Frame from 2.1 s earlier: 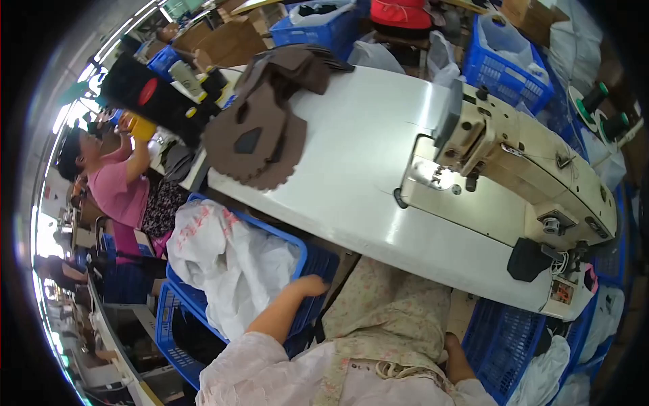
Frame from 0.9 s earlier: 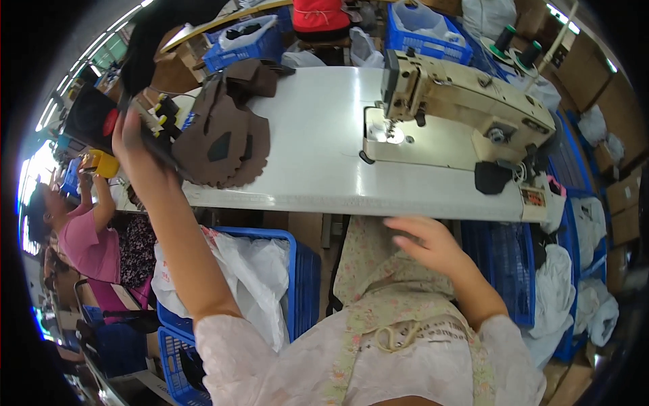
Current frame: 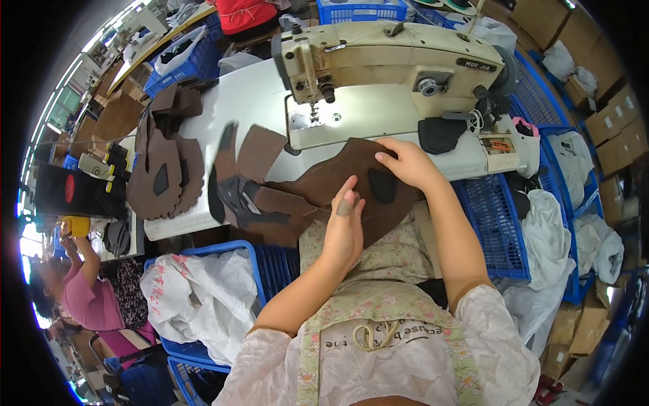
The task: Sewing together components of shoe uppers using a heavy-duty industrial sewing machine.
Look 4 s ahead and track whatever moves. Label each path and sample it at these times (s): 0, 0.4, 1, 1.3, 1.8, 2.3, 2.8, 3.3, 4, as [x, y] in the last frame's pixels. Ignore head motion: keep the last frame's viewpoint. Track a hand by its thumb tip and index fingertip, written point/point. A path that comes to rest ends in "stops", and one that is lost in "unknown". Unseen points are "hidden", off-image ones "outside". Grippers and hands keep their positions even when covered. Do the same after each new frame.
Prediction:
brown shoe upper with black trim: [302, 190] [313, 186] [310, 175] [305, 174] [308, 199] [300, 198] stops
black fabric patch: [440, 135] [440, 135] [444, 133] [444, 132] [373, 145] [300, 146] [317, 146] [298, 148] [301, 144]
left hand: [347, 192]/[352, 178] [365, 195]/[361, 182] [441, 154]/[428, 130] [442, 151]/[429, 126] [364, 178]/[347, 144] [299, 174]/[288, 145] [313, 174]/[309, 139] [296, 176]/[302, 147] [295, 168]/[306, 144]
right hand: [377, 158]/[373, 145] [359, 169]/[362, 148] [353, 164]/[358, 143] [352, 163]/[356, 143] [356, 170]/[361, 146] [343, 159]/[347, 136] stops

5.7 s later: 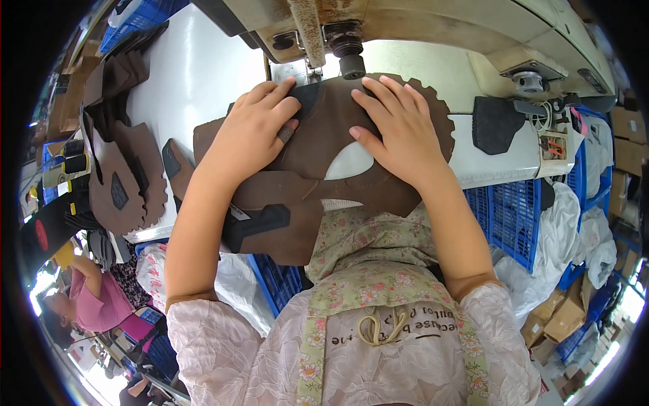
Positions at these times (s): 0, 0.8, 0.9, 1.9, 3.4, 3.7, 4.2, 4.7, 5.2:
brown shoe upper with black trim: [294, 175] [295, 167] [296, 167] [296, 161] [299, 160] [299, 159] [302, 151] [315, 144] [323, 129]
black fabric patch: [287, 108] [284, 99] [285, 99] [284, 95] [283, 94] [276, 92] [274, 94] [280, 91] [288, 88]
left hand: [287, 122]/[293, 105] [285, 110]/[290, 95] [286, 110]/[290, 95] [288, 105]/[294, 88] [283, 109]/[299, 86] [281, 114]/[302, 88] [251, 139]/[292, 101] [276, 130]/[305, 96] [285, 137]/[312, 102]
right hand: [356, 130]/[361, 95] [355, 115]/[357, 83] [355, 115]/[356, 82] [355, 110]/[356, 78] [353, 112]/[355, 81] [353, 110]/[354, 80] [357, 98]/[355, 70] [359, 83]/[355, 57] [335, 134]/[334, 110]

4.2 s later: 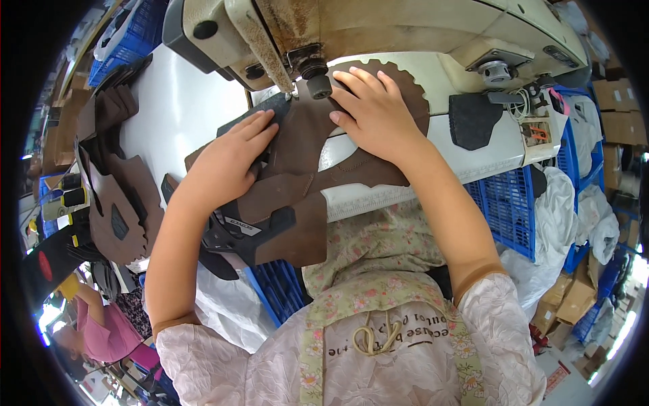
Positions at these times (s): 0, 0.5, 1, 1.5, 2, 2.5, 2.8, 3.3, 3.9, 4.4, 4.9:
brown shoe upper with black trim: [289, 171] [301, 163] [306, 148] [314, 143] [321, 134] [321, 133] [318, 128] [311, 124] [304, 119] [305, 119] [309, 115]
black fabric patch: [257, 119] [262, 115] [269, 111] [265, 109] [264, 106] [264, 108] [264, 106] [260, 103] [259, 93] [258, 103] [260, 106]
left hand: [239, 164]/[275, 123] [262, 153]/[286, 117] [272, 159]/[293, 122] [292, 142]/[299, 111] [298, 130]/[299, 117] [294, 130]/[295, 129] [293, 135]/[292, 129] [297, 141]/[291, 117] [288, 129]/[282, 104] [292, 147]/[273, 125] [312, 140]/[282, 126]
right hand: [336, 114]/[331, 87] [337, 98]/[330, 75] [317, 151]/[314, 128] [324, 134]/[319, 113] [346, 130]/[358, 123] [359, 184]/[346, 134] [345, 182]/[340, 134] [329, 174]/[330, 127] [316, 162]/[320, 118] [314, 144]/[332, 104] [329, 129]/[335, 91]

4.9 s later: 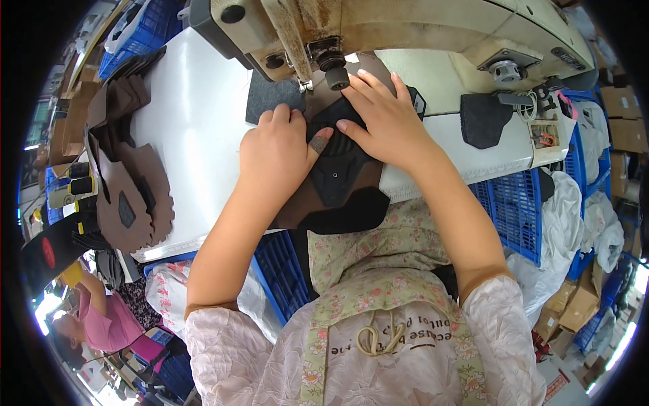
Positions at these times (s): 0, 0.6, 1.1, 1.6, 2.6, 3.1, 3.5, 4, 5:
brown shoe upper with black trim: [322, 110] [327, 111] [327, 108] [321, 104] [325, 93] stops
left hand: [325, 135]/[296, 120] [323, 136]/[293, 113] [317, 156]/[294, 117] [317, 147]/[295, 110] [329, 140]/[290, 108] [291, 113]/[294, 88] [289, 115]/[291, 89] [289, 115]/[291, 91] [285, 112]/[291, 88]
right hand: [342, 124]/[349, 87] [346, 121]/[347, 89] [316, 173]/[324, 124] [316, 161]/[323, 114] [334, 136]/[333, 93] [315, 131]/[311, 121] [323, 135]/[312, 119] [329, 137]/[314, 122] [322, 141]/[309, 123]

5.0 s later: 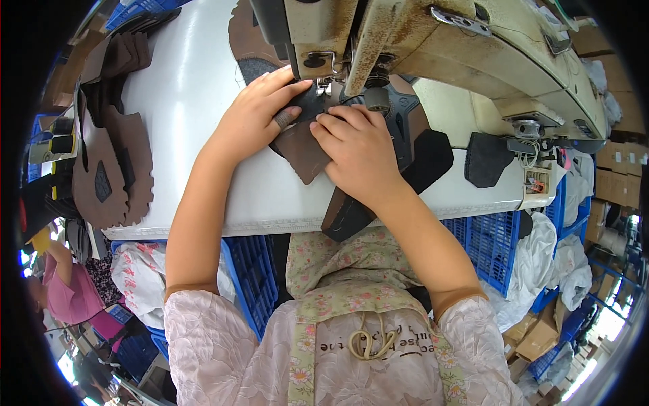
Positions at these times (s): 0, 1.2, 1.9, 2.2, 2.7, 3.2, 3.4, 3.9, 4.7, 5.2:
brown shoe upper with black trim: [340, 99] [338, 90] [340, 85] [327, 87] [329, 77] [294, 75] stops
black fabric patch: [286, 89] [281, 74] [279, 75] [278, 101] [288, 103] [286, 111] [292, 115] [291, 107] stops
left hand: [293, 109]/[306, 85] [297, 90]/[304, 73] [294, 95]/[299, 77] [304, 116]/[297, 88] [259, 119]/[307, 85] [259, 127]/[284, 97] [274, 135]/[303, 108] [285, 130]/[316, 100] [288, 125]/[314, 98] [293, 127]/[314, 99]
right hand: [327, 149]/[318, 127] [340, 133]/[322, 113] [333, 137]/[327, 113] [368, 130]/[347, 103] [350, 135]/[347, 109] [351, 130]/[336, 113] [344, 132]/[336, 116] [347, 129]/[341, 112] [360, 119]/[343, 106] [365, 121]/[348, 108]

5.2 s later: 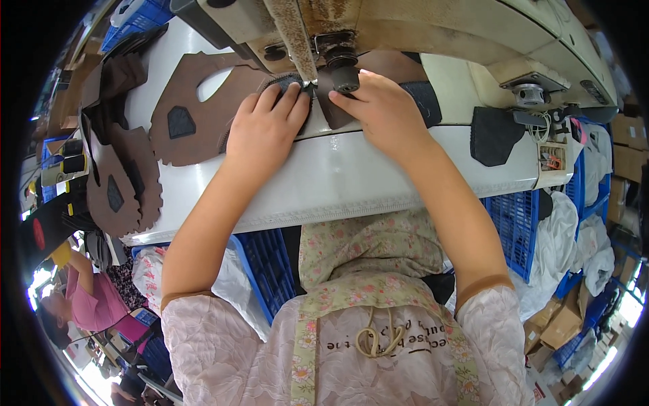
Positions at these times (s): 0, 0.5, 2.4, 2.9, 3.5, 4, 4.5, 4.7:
brown shoe upper with black trim: [279, 73] [278, 77] [258, 69] [256, 67] stops
black fabric patch: [279, 99] [277, 100] [262, 91] [262, 88] [260, 89] stops
left hand: [286, 122]/[303, 92] [284, 125]/[298, 97] [278, 120]/[291, 98] [278, 118]/[293, 94] [283, 116]/[296, 98] [291, 105]/[295, 97] stops
right hand: [357, 107]/[339, 96] [352, 115]/[335, 101] [341, 97]/[333, 90] [340, 93]/[332, 87] [336, 92]/[328, 86] stops

